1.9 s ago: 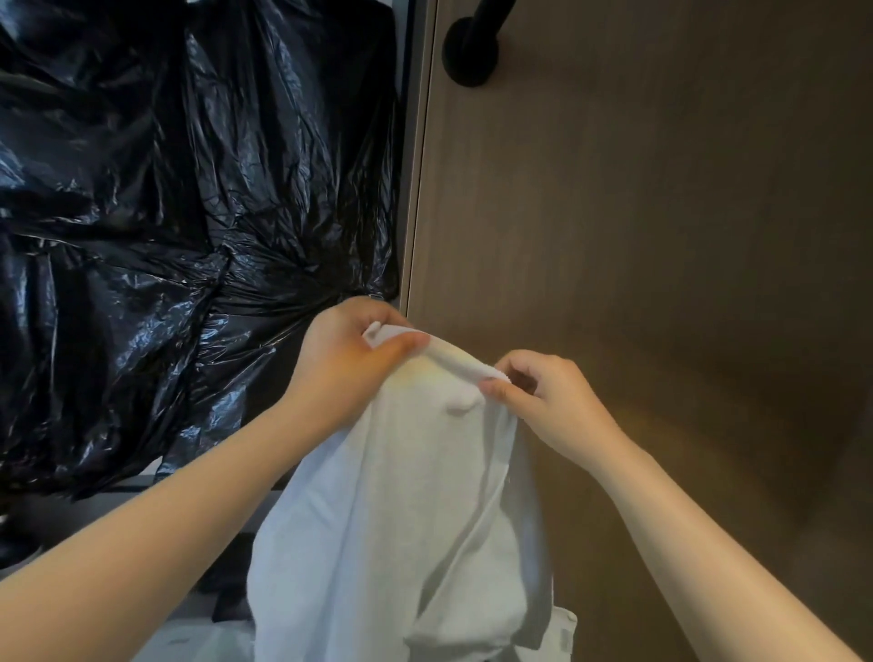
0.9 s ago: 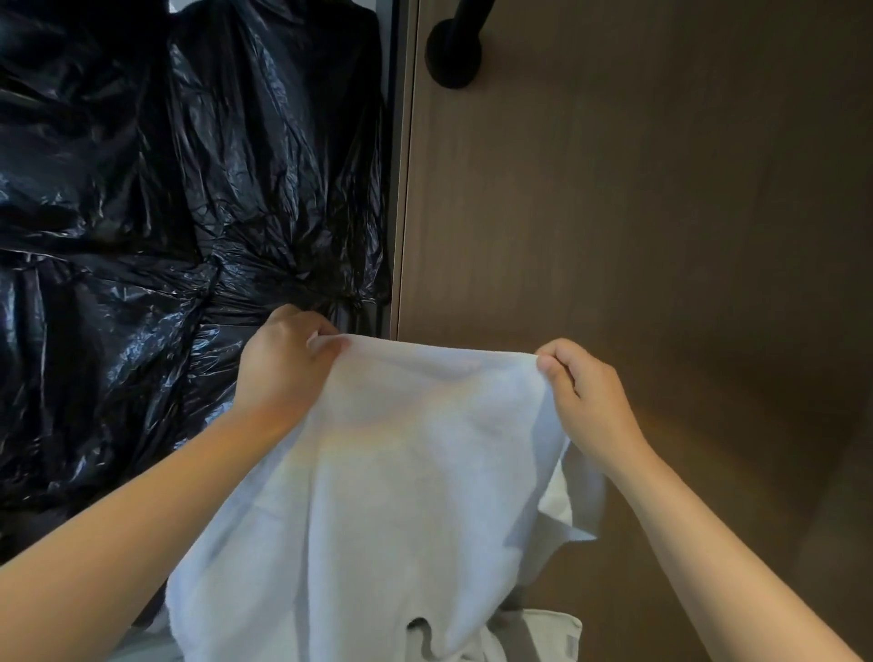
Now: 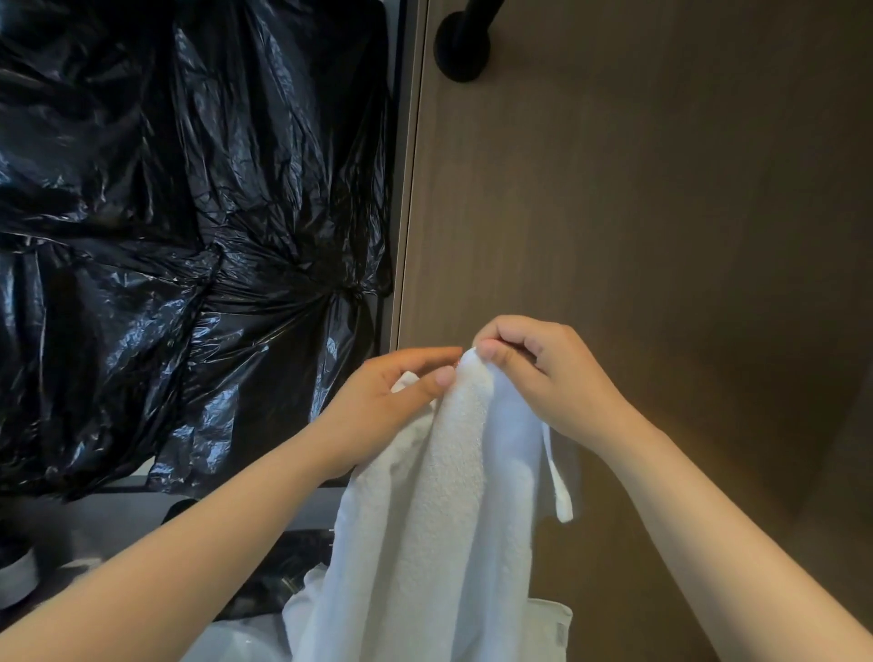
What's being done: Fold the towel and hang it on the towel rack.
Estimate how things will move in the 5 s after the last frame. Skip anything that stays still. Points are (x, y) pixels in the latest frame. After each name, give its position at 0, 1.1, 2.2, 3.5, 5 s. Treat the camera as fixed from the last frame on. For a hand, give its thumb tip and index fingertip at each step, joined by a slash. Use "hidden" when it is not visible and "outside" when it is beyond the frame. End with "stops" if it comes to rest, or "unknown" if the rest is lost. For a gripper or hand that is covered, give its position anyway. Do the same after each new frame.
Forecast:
white hand towel: (436, 525) (456, 491) (435, 661) outside (404, 541)
left hand: (453, 371)/(470, 353) (413, 328)/(411, 349) (387, 565)/(397, 555) (429, 599)/(449, 570) (362, 345)/(375, 344)
right hand: (479, 343)/(473, 364) (548, 353)/(538, 349) (485, 588)/(478, 591) (449, 585)/(450, 587) (538, 439)/(519, 456)

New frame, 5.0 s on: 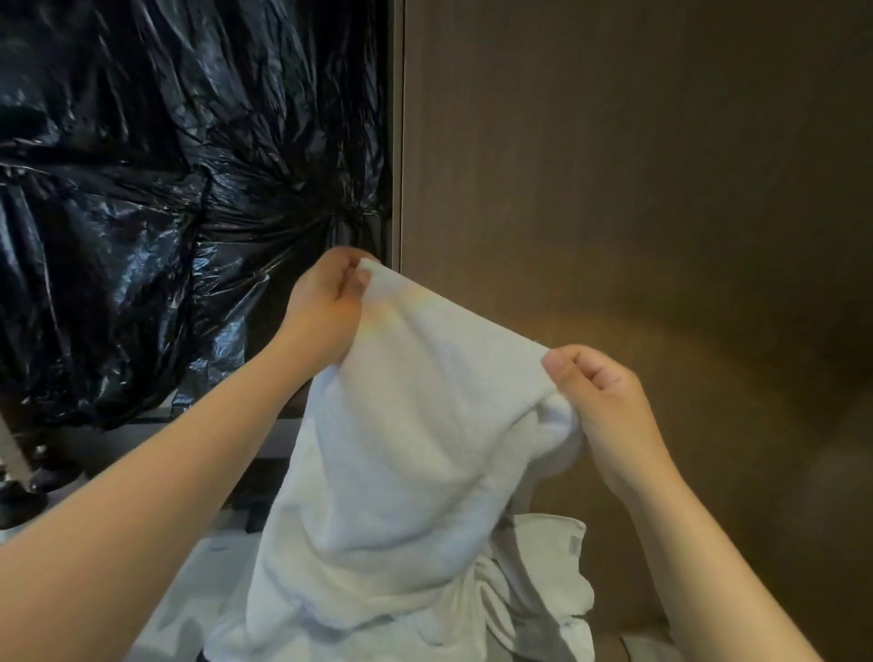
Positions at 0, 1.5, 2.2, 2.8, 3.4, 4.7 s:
white hand towel: (409, 457) (478, 333) (474, 382) (462, 432) (486, 488) (578, 416)
left hand: (358, 264)/(373, 261) (293, 173)/(299, 166) (309, 197)/(315, 193) (466, 284)/(469, 280) (482, 387)/(474, 380) (436, 403)/(395, 424)
right hand: (549, 352)/(528, 372) (640, 172)/(652, 193) (648, 217)/(651, 229) (509, 302)/(505, 272) (528, 355)/(516, 391) (672, 161)/(673, 207)

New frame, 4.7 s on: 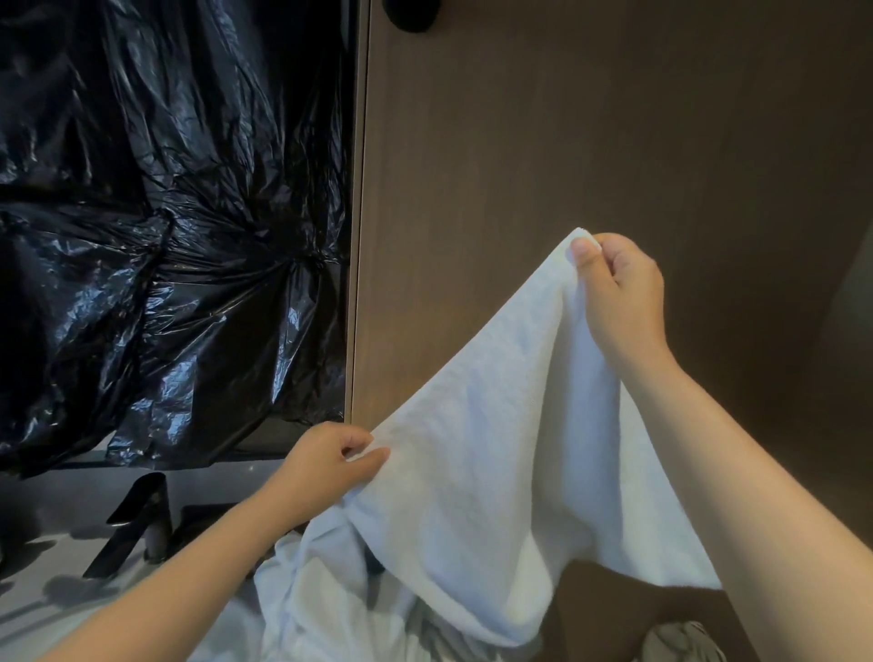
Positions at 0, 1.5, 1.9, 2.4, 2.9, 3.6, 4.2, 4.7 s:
white hand towel: (511, 457) (411, 502) (407, 521) (410, 526) (462, 513) (503, 489) (485, 491) (472, 496)
left hand: (385, 445)/(344, 466) (408, 359)/(407, 357) (438, 397)/(437, 380) (421, 435)/(414, 423) (419, 473)/(413, 479) (387, 510)/(402, 503) (350, 498)/(356, 490) (345, 515)/(335, 515)
right hand: (583, 239)/(584, 277) (509, 368)/(506, 357) (448, 418)/(439, 436) (443, 406)/(432, 408) (549, 330)/(535, 347) (593, 315)/(580, 332) (587, 319)/(574, 336) (571, 323)/(559, 338)

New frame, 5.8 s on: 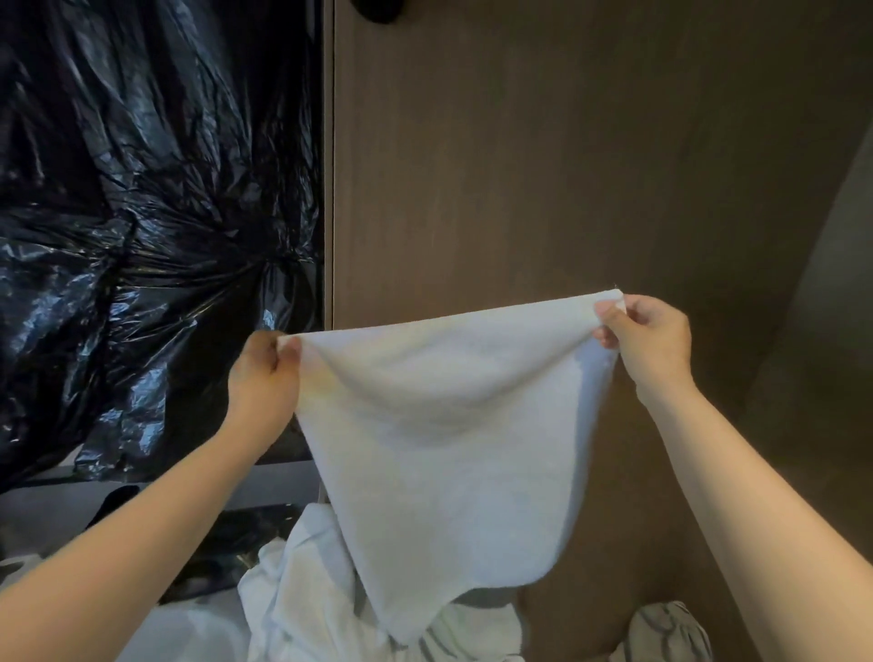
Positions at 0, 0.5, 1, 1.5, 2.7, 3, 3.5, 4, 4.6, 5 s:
white hand towel: (453, 450) (439, 473) (415, 591) (397, 641) outside outside outside (360, 602) (375, 416) (388, 432)
left hand: (289, 338)/(292, 341) (269, 299)/(278, 309) (334, 445)/(334, 459) (367, 526)/(371, 538) (363, 579)/(374, 575) (362, 586)/(375, 563) (381, 590)/(378, 590) (314, 480)/(316, 475) (282, 285)/(286, 282) (304, 264)/(312, 263)
right hand: (601, 300)/(595, 319) (644, 312)/(636, 355) (521, 462)/(529, 492) (449, 530)/(446, 522) (391, 570)/(394, 554) (388, 561)/(415, 566) (387, 556)/(412, 562) (447, 497)/(470, 507) (454, 274)/(462, 286) (475, 270)/(475, 272)

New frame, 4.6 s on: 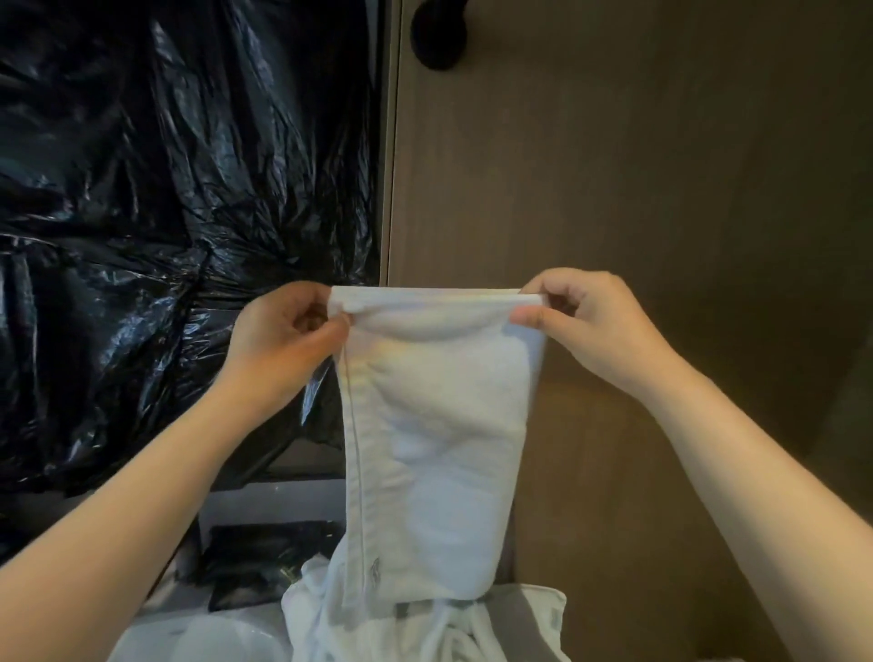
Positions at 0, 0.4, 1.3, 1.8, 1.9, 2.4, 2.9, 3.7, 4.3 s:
white hand towel: (430, 444) (443, 460) (467, 461) (431, 516) (411, 554) outside outside outside outside
left hand: (345, 314)/(351, 312) (367, 296)/(375, 295) (405, 441)/(401, 426) (369, 476)/(371, 483) (363, 482)/(356, 498) (368, 648)/(343, 651) (385, 635)/(351, 643) (276, 625)/(276, 634) (268, 618)/(259, 648)
right hand: (509, 306)/(517, 318) (530, 302)/(529, 304) (453, 276)/(461, 290) (504, 317)/(509, 339) (518, 351)/(517, 372) (545, 625)/(544, 653) (551, 633)/(550, 655) (451, 627)/(447, 609) (326, 652)/(329, 634)

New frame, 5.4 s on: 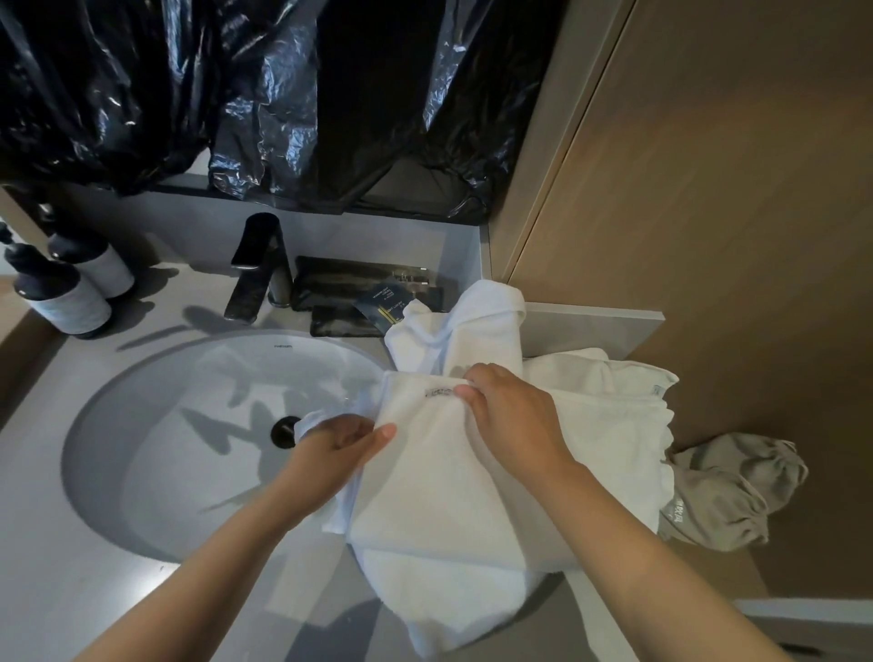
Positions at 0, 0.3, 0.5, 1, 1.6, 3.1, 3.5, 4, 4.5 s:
white hand towel: (477, 471) (478, 482) (484, 488) (490, 499) (492, 492) (483, 486) (484, 486) (488, 486) (669, 430)
left hand: (394, 420)/(354, 456) (397, 474)/(397, 488) (391, 522)/(376, 510) (375, 515)/(360, 557) (367, 512)/(330, 550) (376, 391)/(362, 409) (392, 409)/(359, 424) (448, 392)/(435, 369) (769, 252)/(767, 262)
right hand: (463, 379)/(465, 381) (465, 381)/(472, 397) (457, 391)/(464, 410) (428, 408)/(445, 422) (424, 403)/(445, 413) (449, 394)/(461, 395) (456, 408)/(464, 392) (510, 389)/(513, 364) outside/(864, 330)

